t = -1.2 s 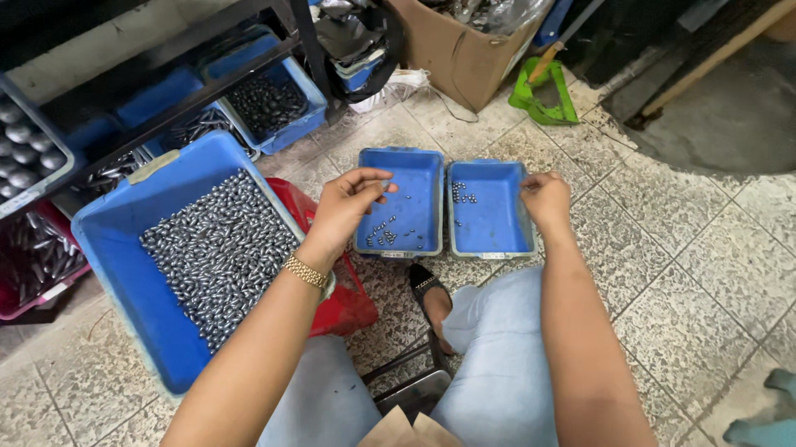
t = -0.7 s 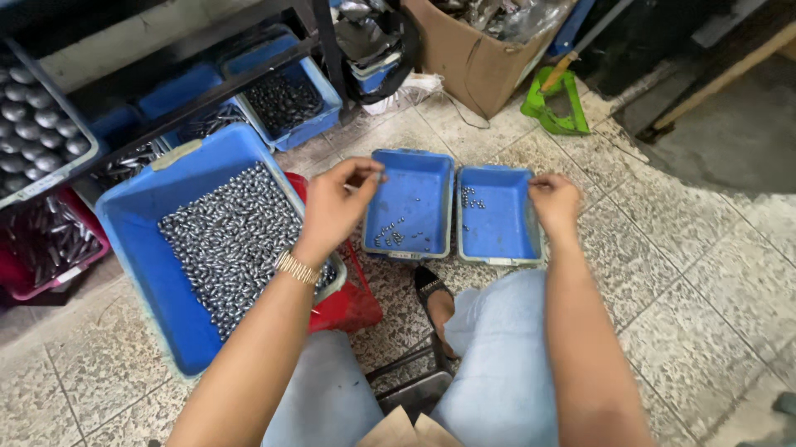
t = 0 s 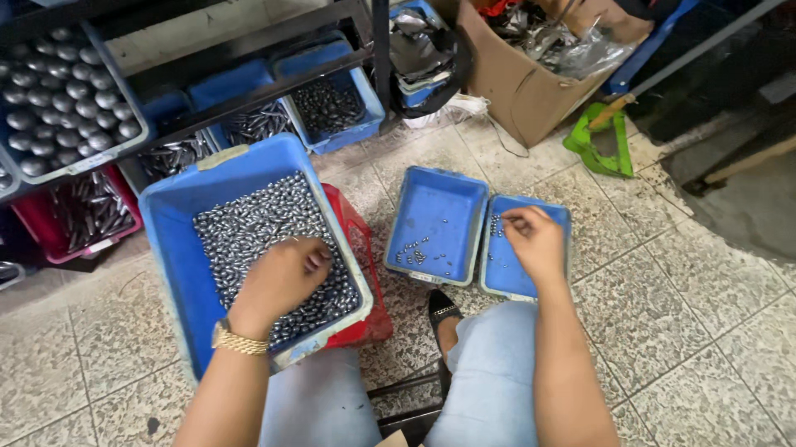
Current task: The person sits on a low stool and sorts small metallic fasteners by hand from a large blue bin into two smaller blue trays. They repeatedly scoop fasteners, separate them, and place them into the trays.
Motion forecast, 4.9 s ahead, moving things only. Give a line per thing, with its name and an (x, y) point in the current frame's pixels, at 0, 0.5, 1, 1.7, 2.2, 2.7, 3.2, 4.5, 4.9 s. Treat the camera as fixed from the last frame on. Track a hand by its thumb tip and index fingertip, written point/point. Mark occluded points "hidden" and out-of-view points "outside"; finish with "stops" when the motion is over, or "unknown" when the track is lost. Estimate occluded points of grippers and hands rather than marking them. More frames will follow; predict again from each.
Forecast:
small silver metal bead: hidden hidden hidden hidden hidden hidden hidden (319, 243) (487, 215)
small silver metal bead: hidden hidden hidden hidden hidden hidden hidden (306, 246) (325, 241)
left hand: (326, 272)/(328, 261) (305, 267)/(304, 271) (292, 275)/(299, 280) (293, 279)/(301, 279) (292, 281)/(300, 284) (294, 285)/(294, 287) (293, 280)/(289, 271) (299, 255)/(303, 240) (315, 254)/(328, 232)
right hand: (507, 225)/(504, 216) (324, 268)/(305, 271) (310, 266)/(313, 280) (310, 269)/(316, 281) (312, 274)/(318, 286) (312, 295)/(309, 289) (298, 283)/(285, 272) (318, 253)/(322, 236) (486, 226)/(495, 211)

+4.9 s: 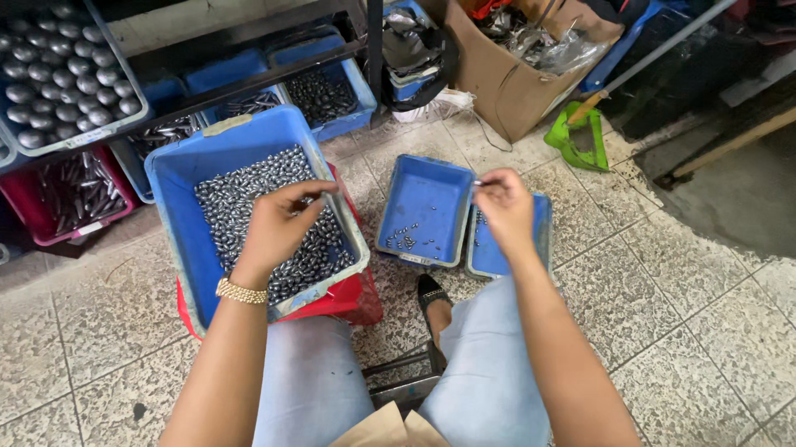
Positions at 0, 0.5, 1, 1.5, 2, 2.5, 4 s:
small silver metal bead: (478, 183) (522, 201) (544, 204) (550, 207) (568, 212) (575, 216) hidden
small silver metal bead: (331, 194) (430, 187) (435, 204) (436, 180) hidden hidden hidden
left hand: (322, 207)/(334, 185) (424, 197)/(436, 184) (431, 209)/(432, 206) (433, 184)/(441, 181) (437, 190)/(448, 183) (439, 191)/(450, 184) (291, 232)/(294, 231)
right hand: (477, 193)/(484, 178) (519, 204)/(529, 197) (542, 209)/(551, 202) (548, 210)/(556, 204) (567, 218)/(574, 212) (574, 223)/(580, 220) (304, 229)/(310, 241)

